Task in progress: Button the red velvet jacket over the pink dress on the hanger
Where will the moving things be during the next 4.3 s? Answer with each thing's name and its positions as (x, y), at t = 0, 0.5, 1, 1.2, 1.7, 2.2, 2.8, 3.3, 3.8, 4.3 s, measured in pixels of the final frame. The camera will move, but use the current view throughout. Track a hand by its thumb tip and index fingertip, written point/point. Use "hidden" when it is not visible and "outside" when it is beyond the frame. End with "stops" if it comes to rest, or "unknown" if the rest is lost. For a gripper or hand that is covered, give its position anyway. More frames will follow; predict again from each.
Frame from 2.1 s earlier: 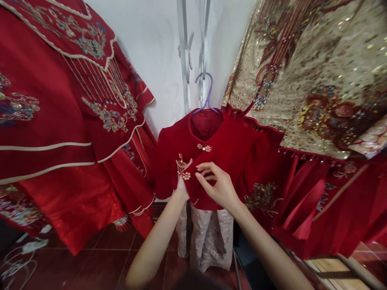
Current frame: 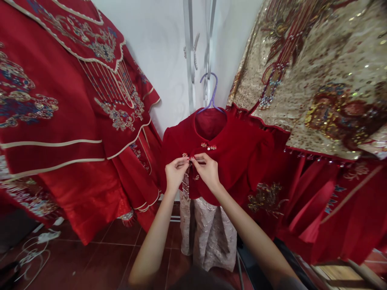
left hand: (190, 162)/(188, 159) (188, 172)/(186, 167) (196, 184)/(194, 182) (197, 185)/(196, 184) (199, 179)/(197, 178) (191, 183)/(190, 182) (195, 183)/(193, 181) (198, 186)/(195, 182) (191, 183)/(189, 179) (198, 187)/(196, 181)
right hand: (194, 159)/(194, 158) (204, 168)/(202, 165) (201, 183)/(202, 180) (202, 183)/(205, 184) (212, 186)/(214, 185) (206, 187)/(207, 185) (201, 181)/(200, 181) (201, 181)/(200, 181) (203, 185)/(204, 182) (203, 186)/(203, 179)

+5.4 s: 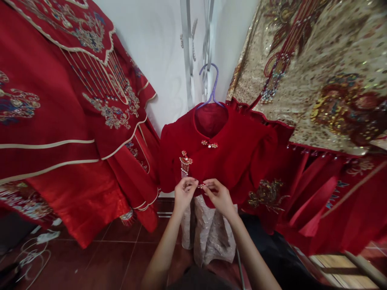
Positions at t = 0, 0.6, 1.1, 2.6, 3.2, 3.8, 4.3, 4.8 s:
red velvet jacket: (215, 159) (214, 159) (214, 158) (217, 158) (218, 159) (218, 157) (221, 145) (211, 129)
left hand: (197, 180)/(194, 179) (187, 160)/(186, 159) (189, 160)/(190, 159) (208, 147)/(211, 145) (210, 146)/(210, 143) (210, 145)/(213, 146) (195, 139)/(200, 128) (164, 127)/(164, 125)
right hand: (203, 187)/(204, 184) (204, 196)/(203, 191) (204, 199)/(203, 194) (237, 204)/(231, 201) (234, 208)/(227, 205) (223, 196)/(218, 182) (210, 164)/(210, 143) (230, 143)/(250, 120)

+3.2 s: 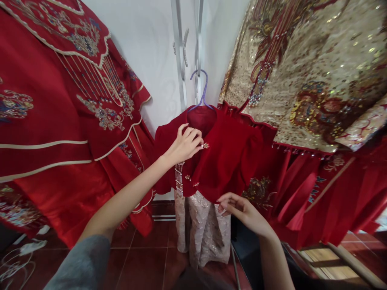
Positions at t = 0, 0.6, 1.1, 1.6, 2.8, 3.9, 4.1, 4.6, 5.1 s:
red velvet jacket: (209, 159) (209, 157) (211, 145) (203, 131) (198, 133) (170, 176) (175, 177) (159, 170) (162, 188)
pink brocade dress: (204, 219) (204, 219) (204, 219) (204, 219) (204, 219) (205, 196) (209, 194) (204, 193) (212, 213)
left hand: (201, 147)/(202, 144) (201, 145)/(205, 147) (188, 140)/(192, 130) (158, 129)/(158, 127) (162, 123)/(160, 126) (165, 136)/(174, 134) (167, 133)/(173, 130) (155, 128)/(152, 129) (157, 165)/(161, 164)
right hand: (224, 204)/(218, 202) (214, 193)/(209, 181) (201, 163)/(201, 143) (220, 143)/(237, 122) (244, 122)/(247, 133) (240, 129)/(239, 128) (245, 130)/(243, 128) (261, 127)/(259, 129) (262, 151)/(259, 151)

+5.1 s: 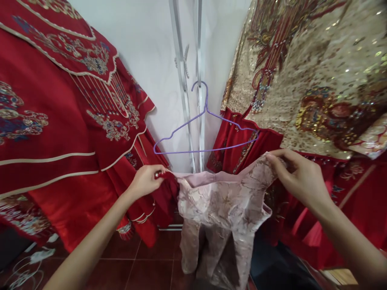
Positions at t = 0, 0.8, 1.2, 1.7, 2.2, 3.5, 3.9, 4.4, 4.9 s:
red velvet jacket: (166, 197) (189, 196) (182, 195) (188, 209) (153, 197) (154, 184) (160, 182) (160, 167) (176, 143)
pink brocade dress: (218, 226) (239, 224) (238, 222) (228, 213) (211, 214) (212, 209) (213, 207) (208, 206) (205, 204)
left hand: (161, 173)/(165, 173) (185, 164)/(193, 163) (181, 165)/(188, 164) (189, 167)/(196, 166) (149, 155)/(149, 154) (161, 139)/(163, 137) (140, 130)/(139, 130) (175, 128)/(175, 127) (175, 127)/(176, 126)
right hand: (268, 160)/(266, 159) (306, 139)/(304, 137) (300, 131)/(297, 129) (241, 126)/(240, 127) (241, 126)/(244, 128) (243, 125)/(249, 129) (238, 127)/(242, 132) (246, 124)/(244, 133) (193, 152)/(193, 148)

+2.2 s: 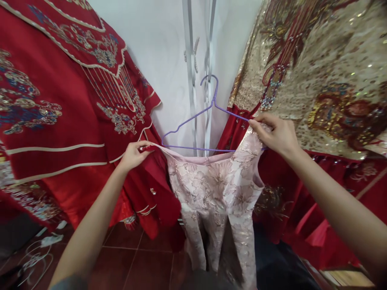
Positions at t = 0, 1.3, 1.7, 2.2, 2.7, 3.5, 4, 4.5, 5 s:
red velvet jacket: (158, 189) (159, 177) (165, 176) (166, 161) (182, 138) (198, 142) (203, 143) (209, 140) (211, 137)
pink brocade dress: (216, 208) (218, 204) (218, 202) (213, 200) (211, 197) (211, 201) stops
left hand: (155, 149)/(155, 148) (168, 133)/(170, 132) (146, 124)/(146, 124) (182, 123)/(182, 122) (182, 122)/(182, 121) (174, 123)/(174, 126) (176, 125)/(175, 128) (175, 127)/(173, 130) (171, 126)/(171, 124)
right hand: (250, 122)/(252, 124) (252, 122)/(258, 125) (246, 124)/(250, 129) (255, 120)/(252, 130) (199, 147)/(199, 143) (221, 142)/(219, 137) (238, 139)/(236, 139) (255, 150)/(257, 146) (281, 125)/(274, 118)

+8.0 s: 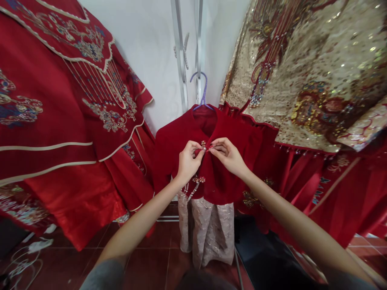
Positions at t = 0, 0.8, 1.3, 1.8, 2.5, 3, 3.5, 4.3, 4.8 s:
left hand: (205, 151)/(200, 148) (211, 151)/(208, 150) (210, 150)/(208, 150) (210, 150)/(209, 151) (205, 148)/(210, 150) (189, 150)/(206, 161) (193, 168)/(191, 167) (187, 162)/(183, 160) (187, 162)/(186, 159)
right hand: (211, 150)/(214, 145) (211, 149)/(216, 139) (210, 149)/(216, 139) (210, 147)/(215, 138) (227, 166)/(229, 156) (195, 179)/(196, 162) (194, 175)/(198, 171) (196, 163)/(197, 161) (193, 160)/(195, 158)

